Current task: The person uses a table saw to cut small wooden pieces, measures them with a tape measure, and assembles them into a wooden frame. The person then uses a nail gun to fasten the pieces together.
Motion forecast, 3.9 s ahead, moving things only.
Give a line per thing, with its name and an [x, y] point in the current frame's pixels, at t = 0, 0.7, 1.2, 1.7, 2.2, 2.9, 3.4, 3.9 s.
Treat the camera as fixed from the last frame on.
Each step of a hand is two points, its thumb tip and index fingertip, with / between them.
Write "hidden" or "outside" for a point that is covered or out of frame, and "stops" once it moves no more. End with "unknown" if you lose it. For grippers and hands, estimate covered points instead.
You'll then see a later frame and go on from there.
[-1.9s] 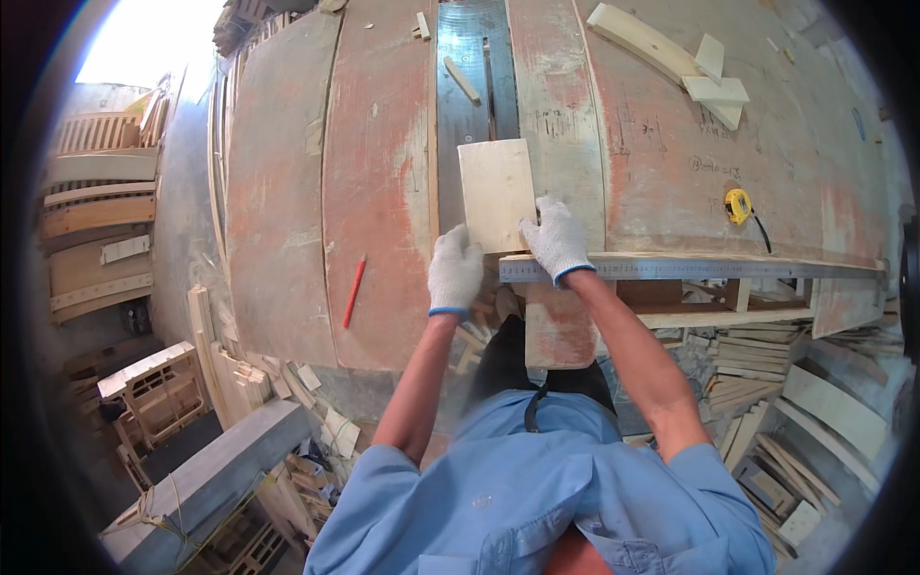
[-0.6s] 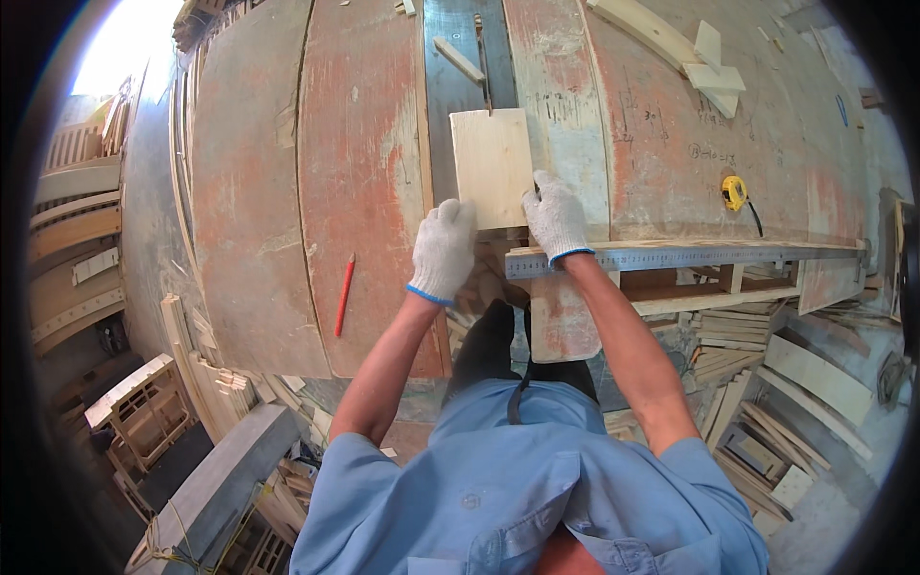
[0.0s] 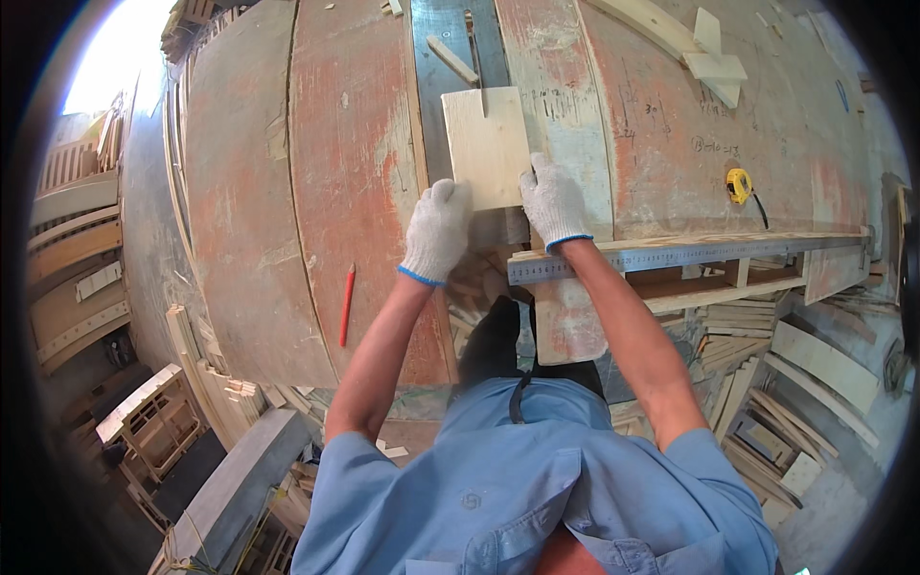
short pale wooden board: [467, 151] [462, 107] [458, 76] [454, 78] [459, 85] [483, 175] [412, 336] [485, 478]
short pale wooden board: [506, 148] [500, 105] [494, 75] [490, 72] [495, 83] [524, 174] [459, 339] [481, 488]
left hand: [460, 209]/[467, 188] [459, 164]/[463, 142] [457, 125]/[459, 109] [455, 118]/[455, 98] [458, 128]/[452, 112] [472, 194]/[464, 197] [459, 347]/[454, 333] [509, 451]/[496, 438]
right hand: [526, 172]/[533, 168] [518, 127]/[527, 127] [514, 93]/[523, 90] [513, 83]/[515, 82] [513, 99]/[517, 100] [522, 189]/[535, 194] [484, 313]/[479, 304] [489, 448]/[494, 441]

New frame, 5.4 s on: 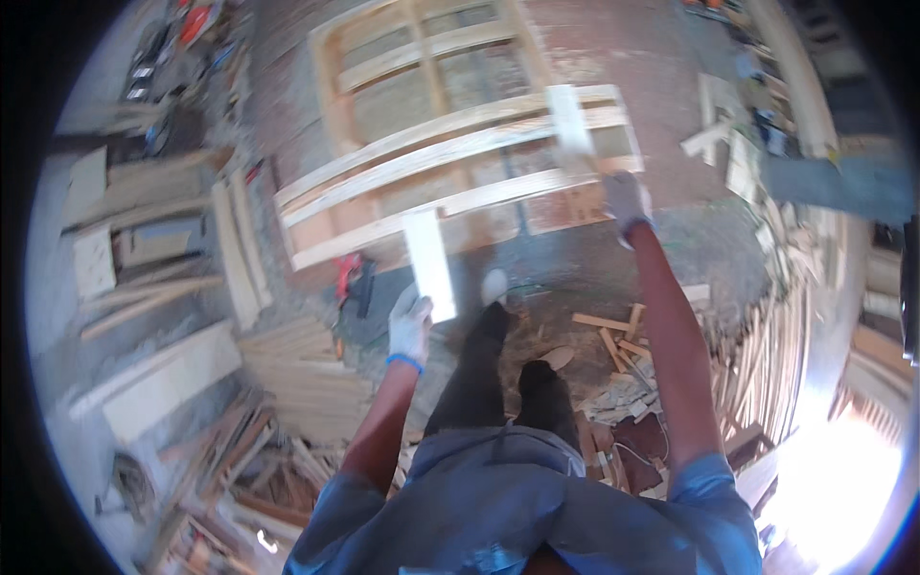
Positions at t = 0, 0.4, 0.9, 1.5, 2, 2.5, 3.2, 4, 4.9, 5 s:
short pale wooden board: [430, 264] [349, 204] [319, 207] [319, 207] hidden hidden hidden hidden hidden hidden
long wooden strip: hidden hidden hidden [708, 417] [708, 417] [708, 417] [719, 394] [735, 391] [779, 458] [757, 490]
left hand: [430, 296]/[428, 280] [352, 235]/[353, 224] [357, 302]/[360, 300] [503, 305]/[500, 294] [638, 370]/[632, 358] [648, 357]/[638, 352] [702, 333]/[690, 332] [707, 354]/[701, 350] [778, 416]/[768, 418] [754, 456]/[745, 457]
right hand: [607, 179]/[607, 185] [595, 336]/[592, 341] [570, 351]/[564, 355] [625, 424]/[622, 421] [740, 476]/[740, 473] [693, 406]/[687, 407] [704, 329]/[693, 325] [702, 321]/[666, 320] [689, 480]/[685, 483] [670, 512]/[668, 523]

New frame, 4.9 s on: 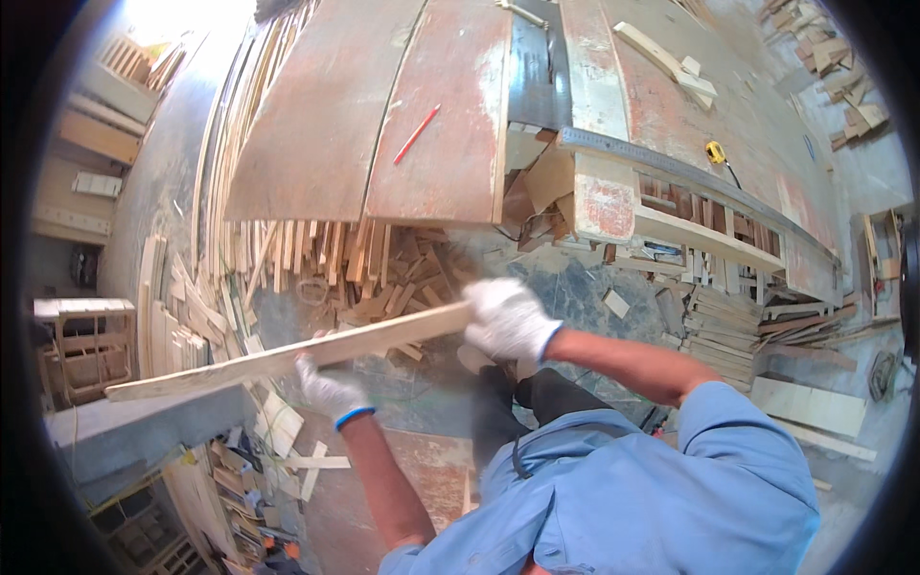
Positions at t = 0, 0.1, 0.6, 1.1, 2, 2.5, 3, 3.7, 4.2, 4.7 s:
long wooden strip: [302, 354] [336, 302] [510, 139] [547, 112] [585, 124] [663, 135] [667, 145] [671, 151] [656, 151] [655, 156]
red pencil: [417, 134] [417, 134] [404, 142] [350, 185] [364, 173] stops
yellow tape measure: [714, 151] [714, 151] [714, 151] [714, 151] [714, 149] [734, 116] [734, 116] [734, 116] hidden hidden
sliding saw table with ruler fence: [712, 184] [712, 184] [712, 184] [712, 184] [712, 184] [712, 184] [712, 184] [712, 184] [743, 186] [741, 188]
left hand: [299, 356]/[311, 339] [334, 303]/[346, 288] [405, 160]/[394, 147] [330, 208]/[328, 209] [574, 135]/[578, 125] [644, 152]/[636, 144] [660, 154]/[647, 147] [654, 154]/[643, 156] stops
right hand: [477, 327]/[476, 308] [520, 288]/[522, 250] [641, 239]/[631, 260] [654, 216]/[645, 223] [699, 159]/[694, 164] [685, 149]/[688, 160] [684, 154]/[686, 167] [683, 160]/[685, 172] [681, 159]/[681, 172] [680, 159]/[676, 167]

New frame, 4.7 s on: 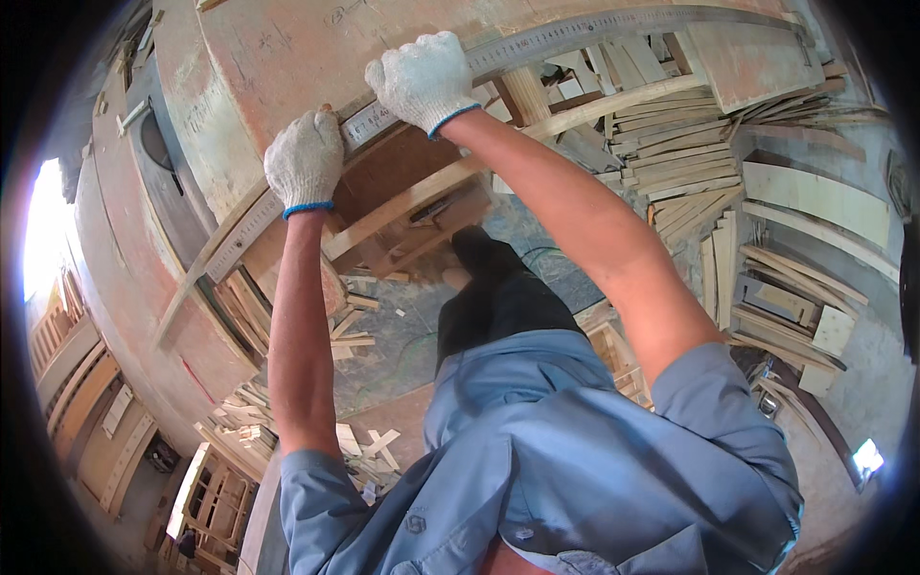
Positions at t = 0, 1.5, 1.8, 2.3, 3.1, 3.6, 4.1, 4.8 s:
long wooden strip: [309, 151] [326, 125] [328, 122] [327, 122] [327, 120] [325, 115] [225, 121] [206, 113]
sliding saw table with ruler fence: [489, 60] [477, 56] [481, 54] [480, 54] [481, 52] [474, 50] [369, 49] [365, 18]
left hand: [329, 110]/[320, 133] [312, 113]/[305, 121] [304, 110]/[299, 120] [305, 113]/[299, 115] [306, 119]/[300, 119] [301, 110]/[295, 117] [306, 53]/[297, 58] [294, 15]/[285, 30]
right hand: [378, 73]/[391, 79] [366, 72]/[387, 75] [365, 75]/[385, 77] [366, 75]/[385, 76] [367, 74]/[385, 79] [364, 69]/[382, 75] [348, 5]/[361, 8] outside

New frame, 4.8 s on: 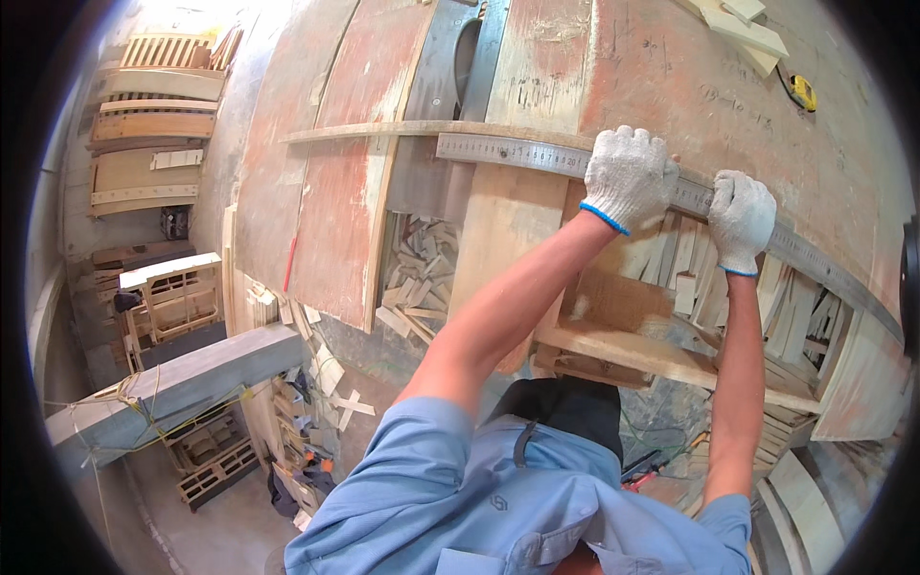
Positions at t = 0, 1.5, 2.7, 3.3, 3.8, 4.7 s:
long wooden strip: [532, 135] [442, 289] [338, 289] stops
shorter wooden strip: hidden [338, 133] [345, 148] [376, 256] [523, 266] [546, 273]
red pencil: [289, 263] [289, 263] [295, 288] [271, 285] [280, 280] [280, 280]
sliding saw table with ruler fence: [690, 198] [700, 325] [700, 325] [700, 325] [700, 325] [695, 319]
left hand: [671, 161]/[653, 160] [515, 272]/[503, 288] [310, 298]/[300, 285] [301, 277]/[295, 263] [520, 245]/[518, 240] [563, 255]/[546, 257]
right hand: [724, 177]/[722, 179] [558, 302]/[564, 297] [388, 150]/[394, 136] [438, 259]/[432, 238] [562, 269]/[566, 262] [590, 264]/[602, 274]

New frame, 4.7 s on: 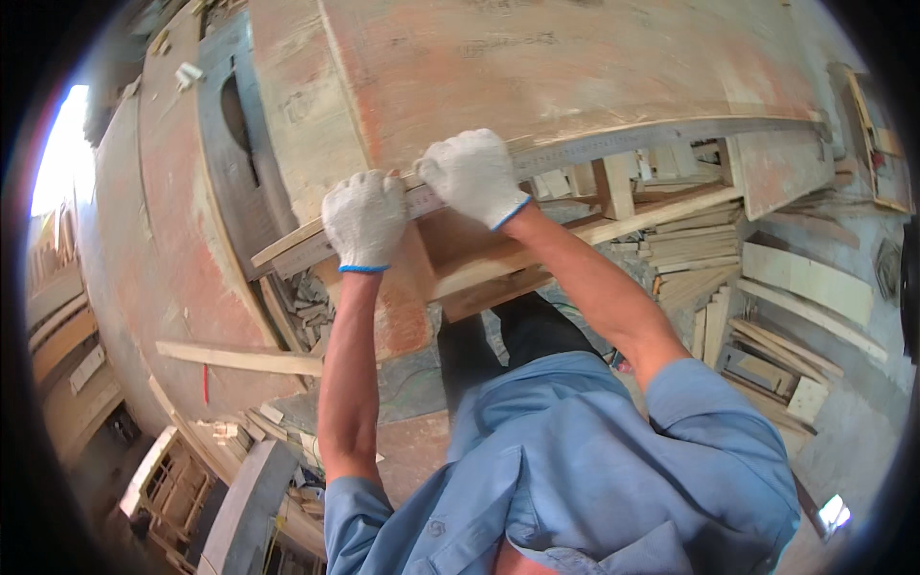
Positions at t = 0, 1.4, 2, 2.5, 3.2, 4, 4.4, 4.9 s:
shorter wooden strip: [385, 193] [412, 189] [394, 187] [362, 202] [376, 195] [408, 181] [342, 200] [240, 352]
sliding saw table with ruler fence: [561, 154] [571, 152] [562, 146] [550, 153] [555, 152] [579, 152] [566, 163] [460, 203]
left hand: [398, 174]/[387, 188] [405, 166]/[392, 179] [401, 159]/[388, 176] [417, 152]/[404, 170] [418, 163]/[411, 173] [410, 154]/[394, 170] [414, 155]/[405, 169] [262, 357]/[243, 369]
right hand: [426, 165]/[444, 168] [428, 161]/[449, 160] [437, 151]/[452, 154] [449, 142]/[460, 149] [453, 146]/[465, 153] [444, 144]/[459, 150] [447, 150]/[464, 146] [308, 316]/[327, 309]

